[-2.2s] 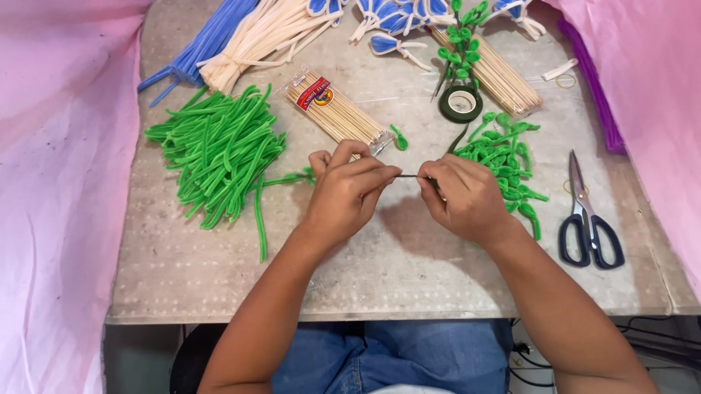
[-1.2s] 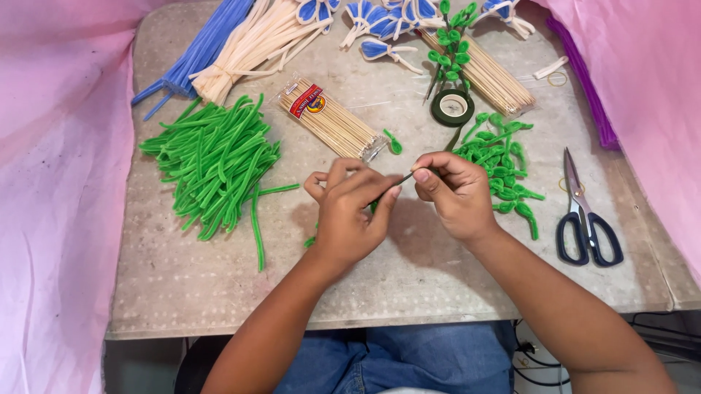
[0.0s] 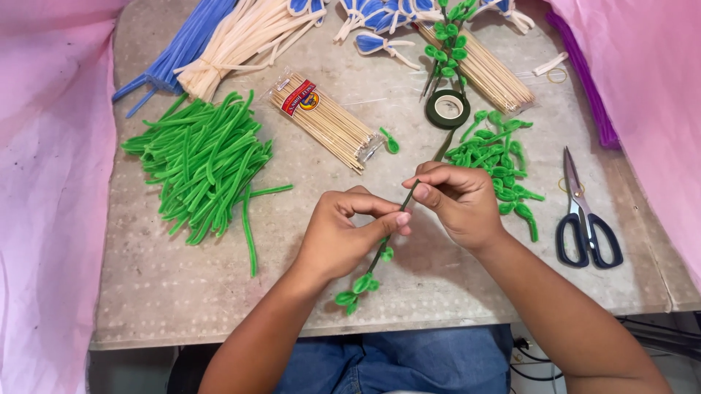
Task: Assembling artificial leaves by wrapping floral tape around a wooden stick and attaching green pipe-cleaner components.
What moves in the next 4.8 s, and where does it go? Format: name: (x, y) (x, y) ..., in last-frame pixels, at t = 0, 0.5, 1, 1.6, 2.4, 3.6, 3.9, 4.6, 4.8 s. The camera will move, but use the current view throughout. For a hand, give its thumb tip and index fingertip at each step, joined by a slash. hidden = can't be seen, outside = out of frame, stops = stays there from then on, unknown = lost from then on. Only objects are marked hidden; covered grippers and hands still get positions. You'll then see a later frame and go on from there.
tape-wrapped stem with green leaves: (388, 236) (383, 215) (389, 232) (396, 220) (401, 214) (394, 212) (392, 225) (382, 202) (390, 210)
left hand: (407, 217)/(410, 214) (409, 205)/(399, 211) (412, 214)/(425, 216) (408, 211)/(415, 206) (404, 228)/(413, 216) (405, 207)/(409, 194) (406, 213)/(404, 206) (393, 217)/(393, 191) (388, 232)/(397, 222)
right hand: (414, 185)/(409, 186) (409, 197)/(401, 197) (420, 193)/(422, 197) (422, 184)/(409, 188) (448, 176)/(433, 173) (422, 184)/(414, 184) (415, 187)/(408, 183) (415, 184)/(406, 183) (420, 192)/(413, 183)

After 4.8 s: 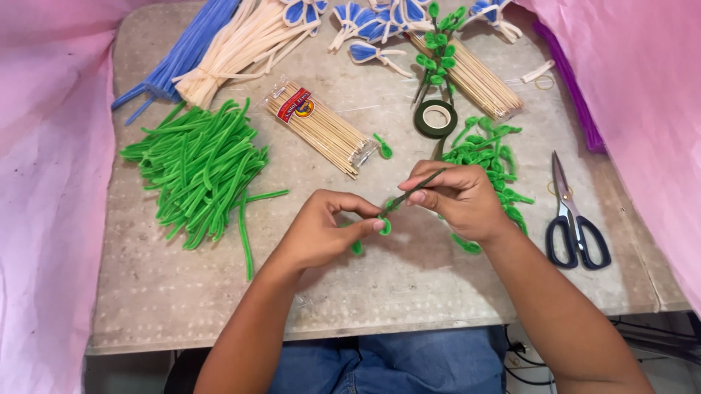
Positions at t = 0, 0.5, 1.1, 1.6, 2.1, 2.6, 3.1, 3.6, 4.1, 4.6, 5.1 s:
tape-wrapped stem with green leaves: (382, 212) (368, 195) (375, 209) (364, 208) (359, 212) (342, 206) (333, 198) (342, 196) (343, 199) (337, 203) (350, 206)
dark-handled scissors: (568, 213) (568, 213) (568, 213) (568, 213) (568, 213) (568, 213) (582, 223) (436, 287) (406, 249) (545, 210) (549, 200)
left hand: (380, 234)/(389, 224) (367, 198)/(365, 204) (384, 224)/(371, 173) (378, 202)/(379, 197) (376, 206)/(369, 212) (366, 194)/(373, 184) (357, 186)/(355, 175) (363, 187)/(362, 179) (375, 192)/(370, 180) (367, 193)/(362, 186) (379, 201)/(376, 191)
right hand: (410, 194)/(404, 186) (397, 191)/(395, 185) (407, 184)/(403, 184) (398, 196)/(396, 193) (386, 197)/(386, 193) (463, 186)/(460, 175) (576, 242)/(602, 247) (449, 322)/(430, 315) (405, 270)/(404, 284) (538, 229)/(556, 224) (401, 206)/(399, 184)

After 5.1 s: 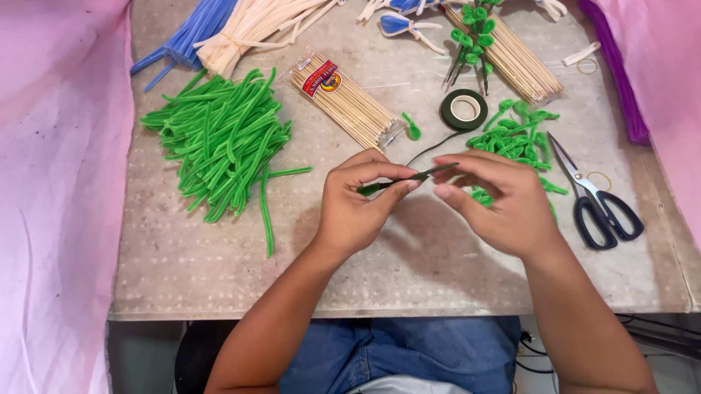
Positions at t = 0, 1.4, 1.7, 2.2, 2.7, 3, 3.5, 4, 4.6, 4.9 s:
tape-wrapped stem with green leaves: (383, 185) (390, 188) (388, 189) (399, 196) (396, 188) (398, 185) (403, 185) (422, 166) (400, 140) (407, 140)
left hand: (415, 182)/(413, 171) (409, 175)/(410, 174) (399, 171)/(392, 190) (419, 191)/(422, 187) (417, 175)/(415, 179) (419, 172)/(413, 180) (418, 174)/(410, 176) (402, 156)/(408, 192) (407, 162)/(403, 155) (410, 163)/(402, 155)
right hand: (438, 188)/(437, 165) (418, 183)/(419, 190) (409, 181)/(412, 188) (424, 176)/(424, 183) (421, 178)/(429, 166) (425, 172)/(426, 179) (427, 171)/(419, 167) (436, 205)/(432, 208) (431, 275)/(430, 170) (458, 170)/(429, 177)

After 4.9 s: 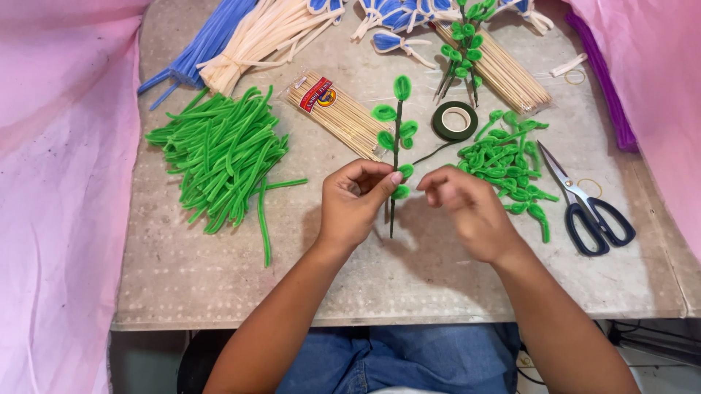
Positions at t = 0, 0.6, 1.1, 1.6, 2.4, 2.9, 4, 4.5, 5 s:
tape-wrapped stem with green leaves: (396, 153) (406, 166) (397, 163) (393, 162) (373, 178) (384, 170) (390, 165) (409, 152) (474, 60)
left hand: (400, 175)/(393, 168) (412, 201)/(414, 159) (413, 189)/(402, 185) (410, 184)/(397, 175) (386, 169)/(379, 171) (361, 157)/(357, 152) (377, 177)/(362, 132) (410, 187)/(403, 175) (381, 166)/(387, 169)
right hand: (444, 181)/(418, 188) (433, 200)/(431, 205) (414, 207)/(420, 196) (409, 202)/(409, 201) (401, 219)/(399, 222) (409, 209)/(408, 210) (410, 207)/(408, 207) (412, 198)/(412, 192) (497, 58)/(526, 43)

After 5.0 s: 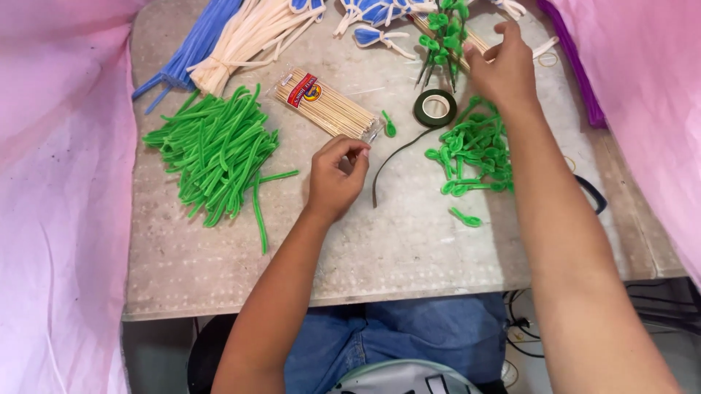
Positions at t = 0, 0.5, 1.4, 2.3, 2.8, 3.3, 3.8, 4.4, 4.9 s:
single wooden skewer: hidden hidden hidden (342, 123) (360, 137) (414, 101) (371, 153) (373, 171) (371, 165)
left hand: (364, 150)/(369, 153) (361, 142)/(367, 140) (359, 135)/(363, 133) (338, 124)/(341, 118) (338, 129)/(339, 122) (380, 145)/(380, 155) (360, 119)/(376, 118) (383, 154)/(397, 136) (381, 140)/(389, 142)
right hand: (468, 45)/(494, 31) (441, 254)/(420, 281) (211, 85)/(221, 117) (371, 136)/(380, 141) (389, 153)/(399, 157) (470, 131)/(470, 141) (456, 155)/(453, 149) (447, 163)/(447, 155) (439, 162)/(433, 151)

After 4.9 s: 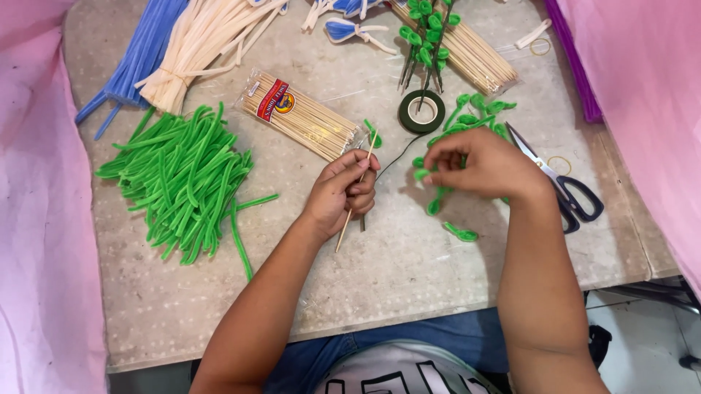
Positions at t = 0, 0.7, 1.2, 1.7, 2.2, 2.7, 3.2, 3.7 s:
single wooden skewer: (357, 192) (366, 195) (365, 194) (371, 181) (375, 185) (374, 186) (368, 193) (362, 204)
green pipe-cleaner leaf: (423, 175) (395, 150) (387, 144) (397, 140) (397, 141) (396, 139) (388, 145) (384, 149)
left hand: (366, 163)/(375, 164) (389, 175)/(390, 169) (380, 165)/(390, 170) (377, 165)/(395, 165) (382, 169)/(396, 169) (383, 167)/(397, 171) (380, 159)/(395, 175) (379, 167)/(384, 187)
right hand: (432, 183)/(424, 172) (394, 160)/(394, 139) (386, 147)/(390, 141) (393, 138)/(397, 137) (396, 140)/(399, 134) (394, 139)/(398, 133) (386, 151)/(395, 145) (382, 157)/(390, 160)

